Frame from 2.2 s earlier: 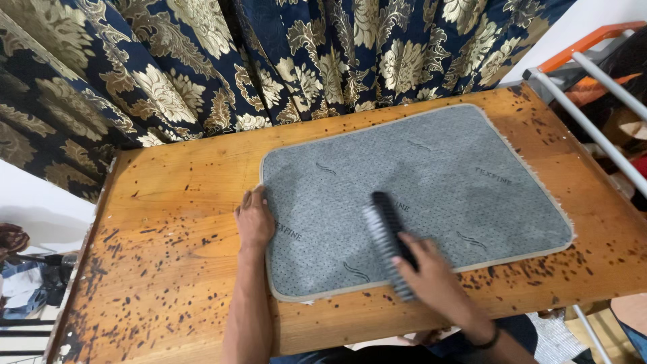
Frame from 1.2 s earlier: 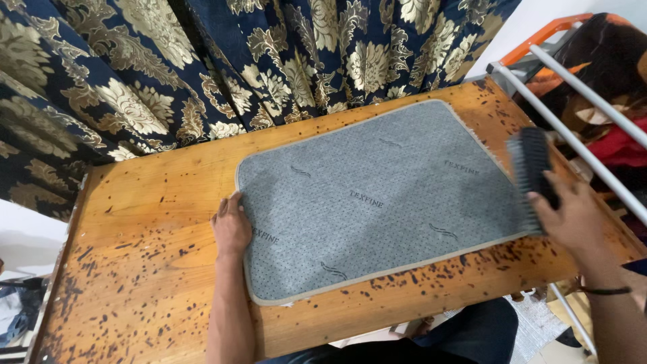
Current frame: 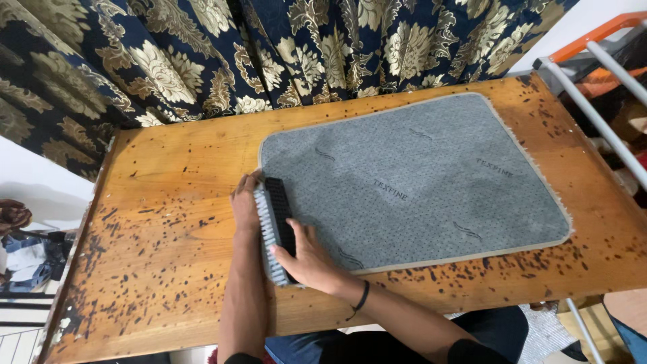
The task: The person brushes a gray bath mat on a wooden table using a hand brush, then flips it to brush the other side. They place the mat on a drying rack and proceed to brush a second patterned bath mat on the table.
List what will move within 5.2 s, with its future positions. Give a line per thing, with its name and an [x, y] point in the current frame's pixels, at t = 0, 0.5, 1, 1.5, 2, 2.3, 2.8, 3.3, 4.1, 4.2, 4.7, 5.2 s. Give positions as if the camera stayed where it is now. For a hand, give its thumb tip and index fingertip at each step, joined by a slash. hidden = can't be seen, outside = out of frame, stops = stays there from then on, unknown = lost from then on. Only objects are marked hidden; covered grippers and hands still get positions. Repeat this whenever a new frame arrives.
fluffy cream bath mat with gray backing: [404, 188] [401, 190] [397, 193] [393, 195] [387, 195] [386, 193] [394, 191] [390, 192] [389, 194] [391, 194] [396, 193] [396, 195]
black hand brush: [275, 229] [364, 202] [501, 178] [571, 163] [547, 168] [406, 169] [256, 216] [338, 190] [493, 135] [440, 136] [265, 168] [331, 153]
left hand: [259, 186]/[261, 173] [262, 184]/[260, 170] [263, 184]/[262, 170] [260, 185]/[261, 171] [251, 185]/[252, 170] [247, 185]/[247, 171] [250, 191]/[248, 192] [248, 186]/[245, 173] [250, 186]/[248, 170] [251, 187]/[249, 168] [256, 191]/[252, 172] [254, 190]/[254, 174]
right hand: [274, 248]/[291, 217] [369, 221]/[377, 197] [510, 190]/[518, 172] [575, 179]/[594, 157] [551, 186]/[567, 162] [417, 194]/[423, 167] [258, 233]/[271, 204] [345, 200]/[351, 181] [479, 155]/[503, 135] [435, 160]/[451, 139] [261, 188]/[270, 162] [333, 169]/[340, 148]

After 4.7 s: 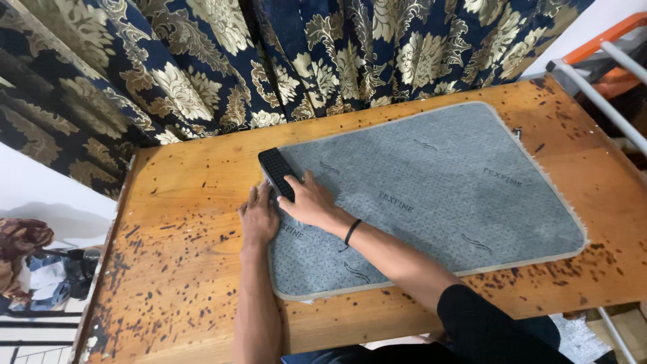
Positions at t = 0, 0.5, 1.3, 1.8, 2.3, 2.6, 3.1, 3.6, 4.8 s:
fluffy cream bath mat with gray backing: [412, 200] [412, 203] [407, 203] [406, 204] [409, 202] [405, 198] [404, 202] [412, 202] [392, 99]
black hand brush: [281, 180] [347, 162] [553, 130] [581, 154] [581, 149] [587, 159] stops
left hand: [272, 202]/[268, 184] [271, 202]/[270, 186] [271, 200]/[271, 184] [272, 200]/[271, 182] [260, 218]/[265, 206] [265, 239]/[256, 232] [269, 274]/[272, 259] [271, 267]/[278, 258] [176, 90]/[183, 104]
right hand: [279, 200]/[286, 174] [349, 178]/[355, 158] [550, 139]/[566, 120] [580, 165]/[597, 144] [560, 159]/[563, 145] [482, 163]/[481, 151] [482, 150]/[485, 138] [528, 182]/[519, 166] [562, 76]/[558, 69]

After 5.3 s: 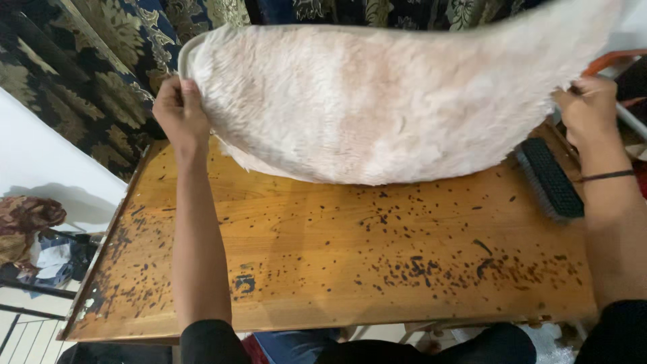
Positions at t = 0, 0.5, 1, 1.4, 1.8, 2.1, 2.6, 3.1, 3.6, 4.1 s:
fluffy cream bath mat with gray backing: [376, 105] [380, 122] [388, 93] [383, 84] [387, 113] [392, 106] [409, 173] [387, 234] [396, 229] [417, 222]
left hand: [177, 82]/[189, 89] [147, 72]/[162, 80] [154, 58]/[169, 69] [138, 67]/[152, 69] [153, 68]/[162, 76] [176, 77]/[181, 87] [230, 130]/[227, 143] [270, 184]/[262, 180] [388, 170]/[375, 152] [397, 165]/[387, 159]
right hand: [563, 96]/[565, 102] [567, 82]/[565, 73] [608, 80]/[601, 80] [613, 77]/[617, 74] [625, 67]/[621, 66] [618, 78]/[615, 89] [622, 93]/[615, 97] [524, 163]/[534, 152] [535, 318]/[511, 313] [495, 280]/[477, 268]

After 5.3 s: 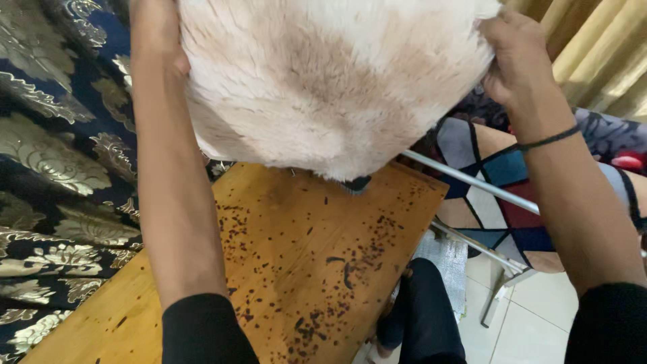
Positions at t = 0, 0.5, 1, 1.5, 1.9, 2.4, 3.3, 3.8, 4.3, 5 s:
fluffy cream bath mat with gray backing: [329, 71] [374, 55] [408, 33] [385, 53] [377, 70] [363, 74] [366, 97] [373, 90] [384, 98] [389, 102]
right hand: [480, 24]/[471, 8] [489, 5]/[475, 2] [511, 1]/outside [465, 73]/[480, 36] [467, 71]/[473, 52] [456, 57]/[456, 40] [450, 95]/[430, 83] [453, 71]/[455, 61] [453, 104]/[445, 99] [459, 107]/[440, 84]

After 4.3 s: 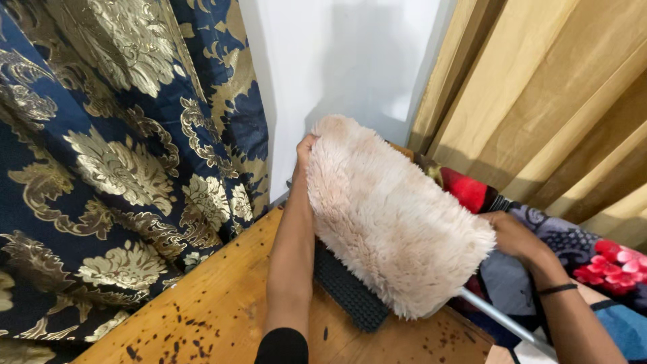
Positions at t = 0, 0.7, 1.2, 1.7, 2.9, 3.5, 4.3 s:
fluffy cream bath mat with gray backing: [392, 217] [397, 220] [386, 219] [369, 236] [394, 181] [393, 174] [395, 213]
left hand: [316, 137]/[330, 133] [338, 157]/[338, 156] [309, 149]/[316, 150] [304, 138]/[317, 145] [305, 116]/[318, 109] [287, 112]/[303, 107] [315, 137]/[321, 147]
right hand: [471, 238]/[461, 229] [481, 251]/[458, 219] [390, 160]/[385, 166] [377, 196]/[389, 208] [471, 232]/[464, 195] [496, 162]/[498, 156] [485, 228]/[458, 216]

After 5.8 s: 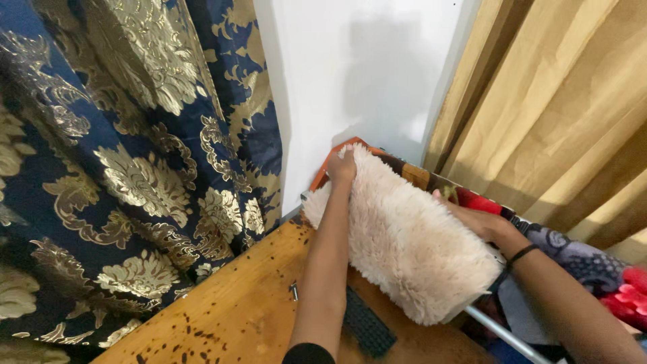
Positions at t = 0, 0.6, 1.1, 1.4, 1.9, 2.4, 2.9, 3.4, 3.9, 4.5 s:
fluffy cream bath mat with gray backing: [412, 238] [405, 236] [413, 212] [421, 207] [419, 204] [412, 207] [409, 221] [416, 232] [398, 232] [404, 226]
left hand: [351, 144]/[342, 151] [349, 148]/[334, 145] [362, 138]/[346, 130] [354, 142]/[337, 131] [349, 153]/[345, 143] [344, 160]/[342, 148] [365, 159]/[329, 155] [397, 179]/[374, 186] [336, 175]/[330, 175] [351, 176]/[339, 169]
right hand: [436, 219]/[425, 217] [448, 249]/[431, 234] [452, 292]/[454, 283] [492, 243]/[485, 253] [492, 239]/[515, 226] [501, 243]/[499, 219] [479, 236]/[464, 226] [479, 240]/[459, 241] [472, 242]/[479, 251] [475, 259]/[481, 256]

